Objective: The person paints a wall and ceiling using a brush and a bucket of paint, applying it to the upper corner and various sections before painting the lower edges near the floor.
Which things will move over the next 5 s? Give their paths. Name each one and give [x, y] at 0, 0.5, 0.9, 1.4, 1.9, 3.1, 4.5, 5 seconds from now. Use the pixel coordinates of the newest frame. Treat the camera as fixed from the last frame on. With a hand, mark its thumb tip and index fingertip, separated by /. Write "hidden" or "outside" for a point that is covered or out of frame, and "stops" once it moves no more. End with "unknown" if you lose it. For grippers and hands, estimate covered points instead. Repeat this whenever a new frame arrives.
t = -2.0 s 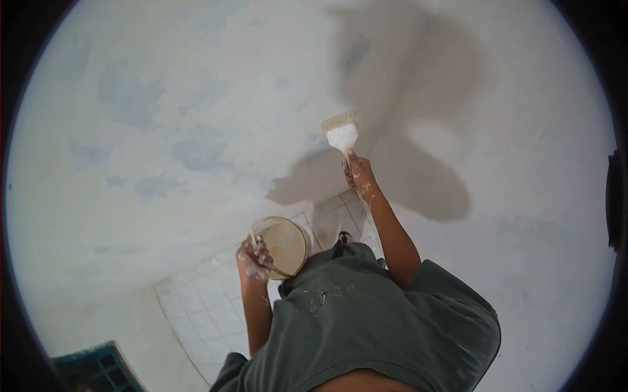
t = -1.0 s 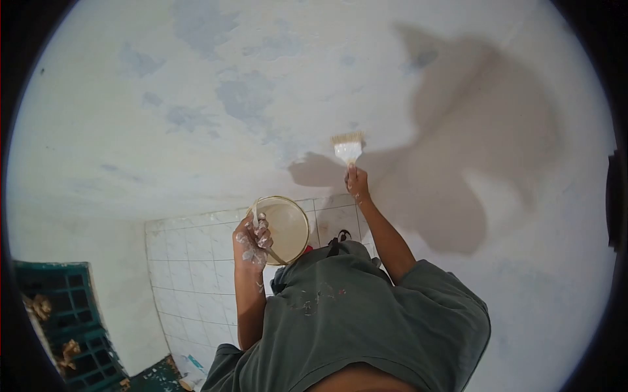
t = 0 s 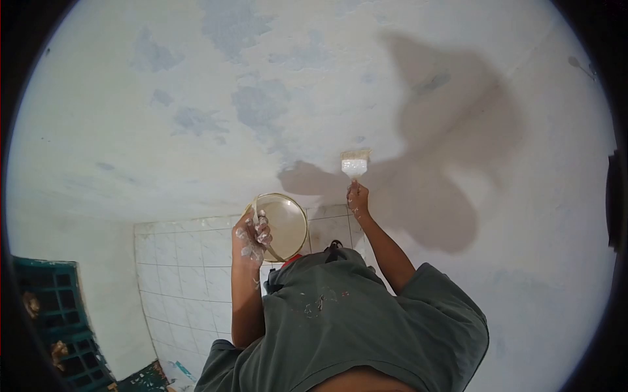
wide paintbrush with white-stained wooden handle: [354, 169] [340, 149] [345, 171] [359, 173] [378, 177] [372, 175] [371, 184] [397, 163]
small cream plastic paint bucket: [279, 227] [275, 223] [272, 227] [271, 222] [268, 230] [272, 229] [260, 226] [261, 235]
right hand: [353, 180]/[349, 193] [345, 165]/[346, 184] [345, 181]/[345, 193] [364, 180]/[364, 195] [372, 190]/[368, 202] [366, 187]/[363, 198] [372, 189]/[363, 203] [396, 169]/[387, 182]

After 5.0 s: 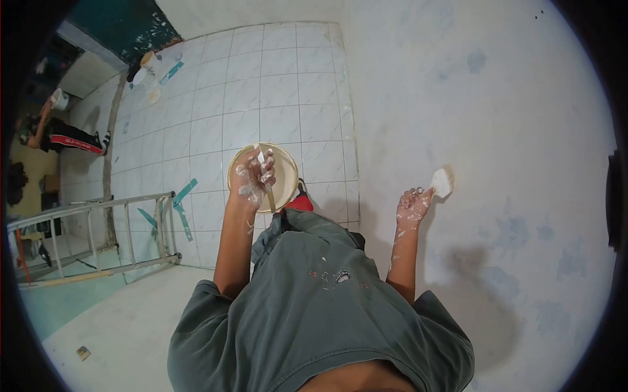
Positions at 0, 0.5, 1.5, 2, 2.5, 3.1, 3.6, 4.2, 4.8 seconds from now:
wide paintbrush with white-stained wooden handle: [440, 184] [428, 218] [426, 176] [412, 227] [384, 295] [360, 350] [358, 323] [352, 310] [341, 320]
small cream plastic paint bucket: [266, 177] [278, 170] [277, 174] [293, 188] [274, 186] [279, 188] [274, 189] [277, 194] [274, 203]
left hand: [258, 148]/[270, 155] [259, 147]/[270, 154] [257, 150]/[271, 157] [268, 157]/[286, 167] [275, 164]/[283, 174] [288, 163]/[291, 174] [287, 162]/[290, 175] [290, 165]/[292, 178] [287, 170]/[289, 184]
right hand: [434, 188]/[419, 194] [422, 216]/[411, 219] [419, 177]/[412, 183] [404, 230]/[394, 232] [374, 296]/[366, 288] [346, 344]/[343, 331] [348, 313]/[343, 303] [332, 305]/[328, 298] [327, 308]/[324, 303]

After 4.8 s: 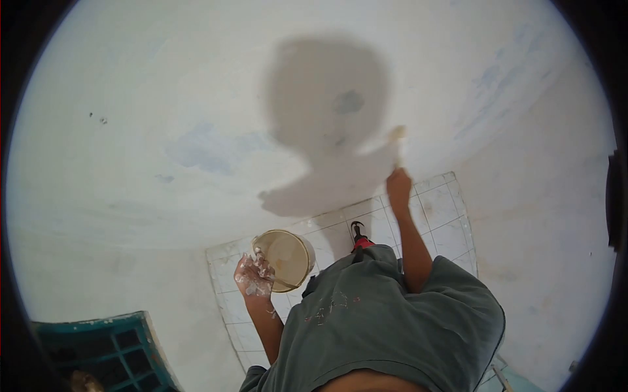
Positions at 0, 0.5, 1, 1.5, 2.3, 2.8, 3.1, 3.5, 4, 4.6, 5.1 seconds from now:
wide paintbrush with white-stained wooden handle: [396, 148] [334, 171] [345, 167] [362, 156] [334, 178] [345, 183] [340, 168] [339, 185] [339, 189] [348, 189] [330, 199]
small cream plastic paint bucket: [283, 261] [285, 256] [266, 260] [275, 247] [273, 258] [275, 252] [275, 253] [273, 246] [271, 251] [276, 251] [280, 260]
right hand: [394, 169]/[394, 175] [351, 188]/[354, 189] [355, 194]/[356, 196] [365, 170]/[367, 184] [336, 187]/[340, 202] [345, 188]/[346, 200] [342, 178]/[345, 195] [339, 190]/[340, 201] [341, 198]/[343, 210] [349, 196]/[351, 209] [343, 216]/[344, 233]

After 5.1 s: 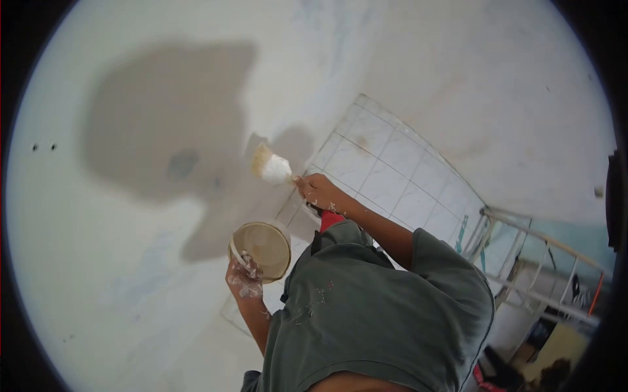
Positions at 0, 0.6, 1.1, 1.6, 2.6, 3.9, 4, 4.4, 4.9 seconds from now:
wide paintbrush with white-stained wooden handle: [277, 171] [320, 273] [303, 286] [273, 281] hidden [275, 278] [274, 278] hidden hidden
small cream plastic paint bucket: [262, 252] [259, 256] [256, 274] [251, 269] [240, 289] [251, 276] [250, 282] [241, 293] [243, 292]
left hand: [232, 255]/[242, 252] [244, 254]/[254, 254] [244, 263]/[256, 267] [248, 258]/[259, 265] [235, 274]/[247, 281] [245, 257]/[254, 265] [244, 261]/[252, 269] [217, 254]/[248, 276] [213, 251]/[249, 276]
right hand: [296, 179]/[308, 196] [339, 296]/[344, 291] [324, 316]/[328, 304] [295, 292]/[293, 282] [271, 260]/[268, 255] [295, 281]/[297, 272] [283, 277]/[285, 268] [263, 262]/[268, 257] [271, 263]/[276, 259]

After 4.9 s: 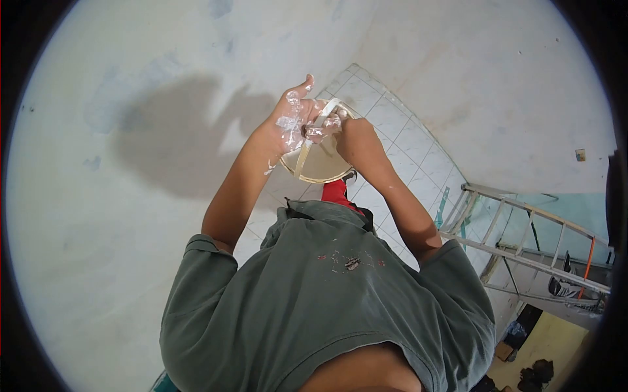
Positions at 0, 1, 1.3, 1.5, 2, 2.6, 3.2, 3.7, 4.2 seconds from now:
wide paintbrush with white-stained wooden handle: hidden hidden hidden hidden [359, 127] [419, 108] [464, 97] [437, 89] [399, 83]
small cream plastic paint bucket: [319, 145] [304, 147] [305, 147] [317, 144] [327, 129] [330, 127] [344, 115] [373, 100] [360, 110]
left hand: [311, 74]/[343, 117] [298, 81]/[333, 123] [300, 83]/[333, 127] [309, 79]/[343, 124] [301, 82]/[339, 117] [295, 88]/[332, 110] [305, 87]/[332, 105] [366, 74]/[377, 94] [352, 108]/[358, 115]
right hand: [341, 134]/[345, 132] [328, 132]/[327, 126] [326, 131]/[326, 124] [341, 134]/[344, 131] [388, 163]/[382, 171] [392, 179]/[382, 170] [415, 158]/[413, 146] [405, 147]/[403, 151] [380, 127]/[374, 131]

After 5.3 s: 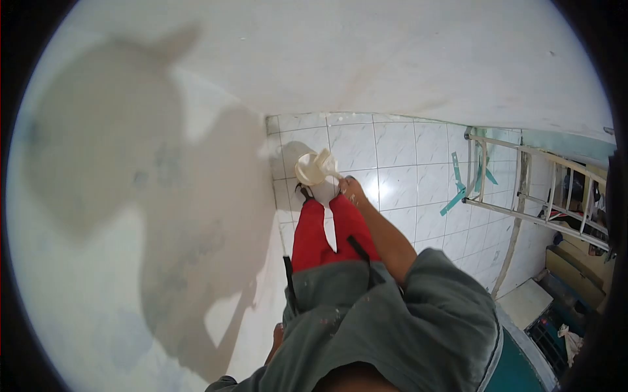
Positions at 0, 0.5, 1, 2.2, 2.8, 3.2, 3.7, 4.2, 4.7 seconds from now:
wide paintbrush with white-stained wooden handle: [327, 169] [336, 168] [326, 175] [308, 172] stops
right hand: [340, 178]/[339, 185] [346, 172]/[348, 182] [333, 184]/[335, 186] [413, 278]/[414, 272] [406, 286]/[410, 281] [405, 292]/[409, 289] [403, 284]/[403, 278] [395, 282]/[399, 274] [396, 284]/[393, 278]

